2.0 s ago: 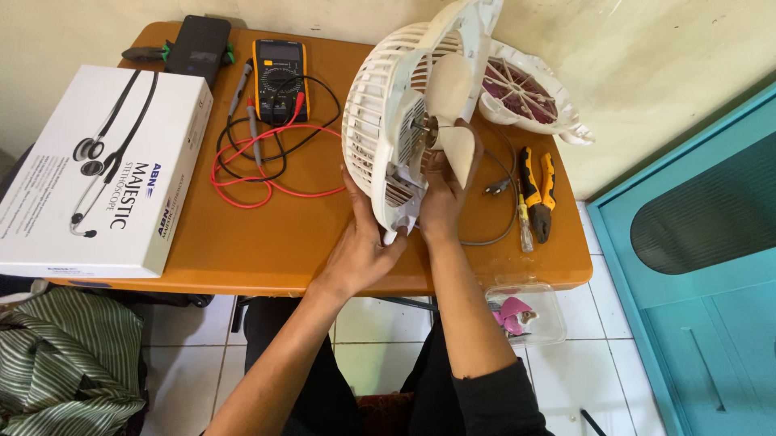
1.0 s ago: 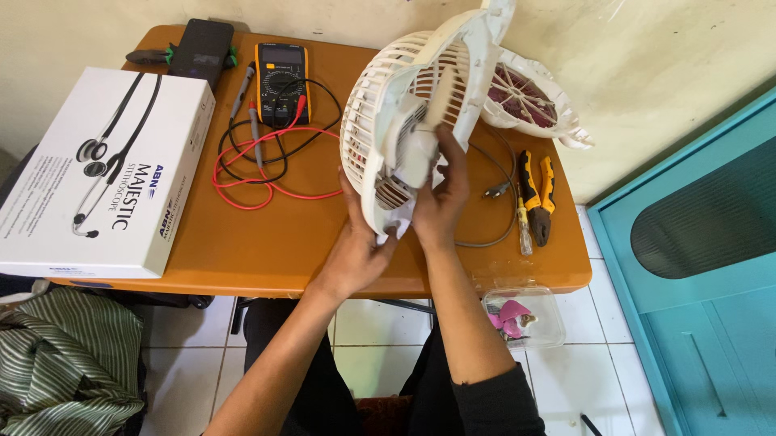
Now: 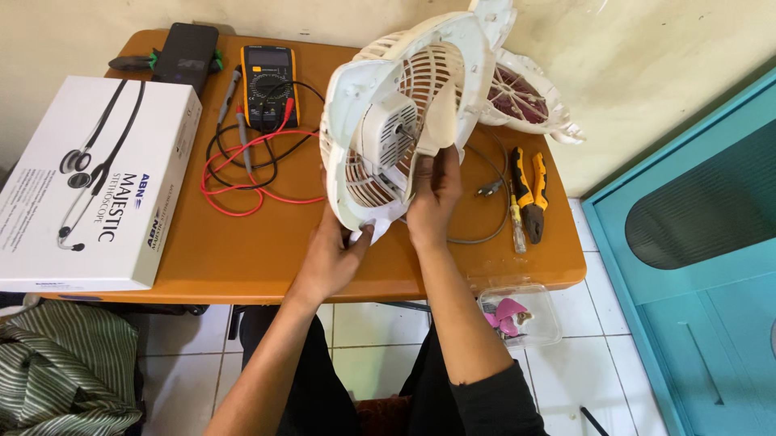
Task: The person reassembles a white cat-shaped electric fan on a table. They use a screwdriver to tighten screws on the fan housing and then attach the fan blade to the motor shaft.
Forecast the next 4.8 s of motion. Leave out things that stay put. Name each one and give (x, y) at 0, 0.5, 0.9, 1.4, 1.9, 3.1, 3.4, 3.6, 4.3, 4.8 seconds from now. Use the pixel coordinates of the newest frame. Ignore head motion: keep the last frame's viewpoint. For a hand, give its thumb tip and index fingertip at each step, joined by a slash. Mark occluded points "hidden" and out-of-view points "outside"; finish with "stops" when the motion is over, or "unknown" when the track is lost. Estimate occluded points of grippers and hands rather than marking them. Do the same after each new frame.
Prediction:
white cat-shaped fan housing: (406, 121) (393, 122) (397, 119) (396, 120) (396, 121) (390, 119) (391, 123) (390, 120) (395, 119) (401, 117)
white three-blade fan propeller: (429, 139) (443, 129) (435, 135) (436, 133) (435, 132) (394, 150) stops
left hand: (370, 227)/(352, 185) (377, 253)/(321, 173) (380, 257)/(324, 176) (379, 258)/(324, 176) (379, 259)/(324, 177) (313, 221)/(321, 185) (314, 219)/(320, 184) (316, 220)/(322, 182) (249, 122)/(255, 99) (427, 68)/(414, 21)
right hand: (426, 153)/(435, 128) (439, 147)/(430, 142) (430, 148)/(426, 141) (428, 148)/(426, 140) (428, 148)/(426, 142) (396, 166)/(426, 148) (395, 165)/(424, 153) (396, 162)/(424, 151) (396, 157)/(448, 134) (395, 153)/(449, 133)

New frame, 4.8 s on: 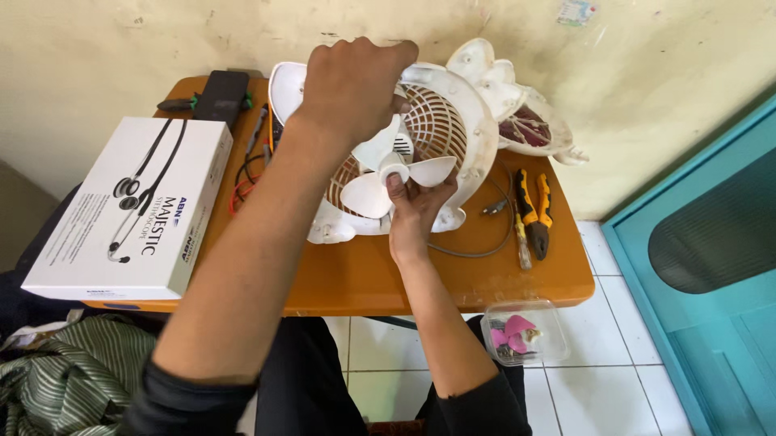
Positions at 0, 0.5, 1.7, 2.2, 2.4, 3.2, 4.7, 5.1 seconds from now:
white cat-shaped fan housing: (393, 148) (379, 148) (380, 144) (390, 161) (395, 163) (395, 165) (391, 166) (380, 165)
white three-blade fan propeller: (393, 173) (385, 178) (383, 173) (388, 184) (388, 182) (390, 185) (385, 182) (376, 177)
left hand: (414, 105)/(400, 65) (379, 77)/(375, 81) (380, 76)/(378, 77) (377, 105)/(386, 88) (384, 117)/(396, 93) (461, 87)/(437, 105) (451, 114)/(424, 133) (441, 119)/(414, 135)
right hand: (391, 179)/(443, 158) (383, 181)/(438, 157) (382, 183)/(443, 141) (387, 194)/(449, 168) (380, 200)/(395, 175) (378, 193)/(402, 188) (379, 186)/(433, 175) (375, 183)/(431, 177)

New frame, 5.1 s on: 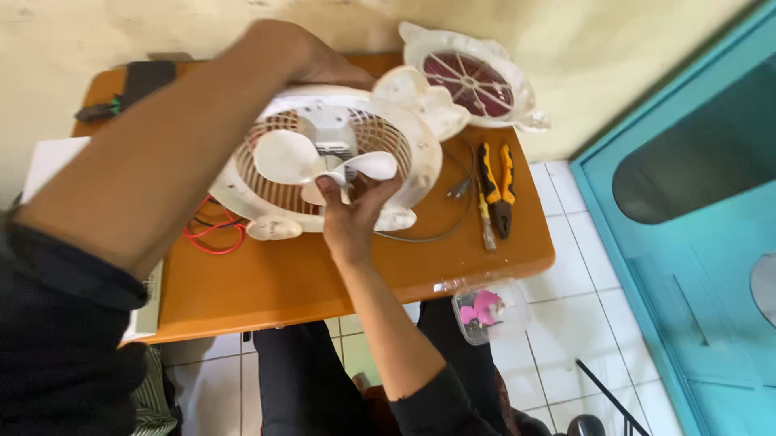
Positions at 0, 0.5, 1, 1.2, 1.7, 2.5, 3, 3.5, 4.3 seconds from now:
white cat-shaped fan housing: (330, 155) (338, 167) (345, 162) (334, 166) (329, 162) (328, 168) (326, 168) (328, 154) (330, 166)
white three-blade fan propeller: (327, 170) (337, 183) (342, 183) (335, 183) (337, 177) (337, 181) (339, 177) (336, 168) (341, 178)
left hand: (387, 98)/(364, 115) (395, 106)/(364, 124) (390, 70)/(357, 79) (373, 40)/(338, 43) (329, 86)/(315, 78) (327, 89)/(314, 79) (327, 89)/(316, 79) (328, 94)/(316, 88) (327, 87)/(317, 80)
right hand: (327, 177)/(388, 161) (330, 186)/(387, 152) (338, 193)/(405, 157) (345, 200)/(346, 159) (361, 218)/(383, 172) (349, 220)/(372, 166) (387, 194)/(380, 181) (354, 270)/(340, 263) (375, 218)/(379, 171)

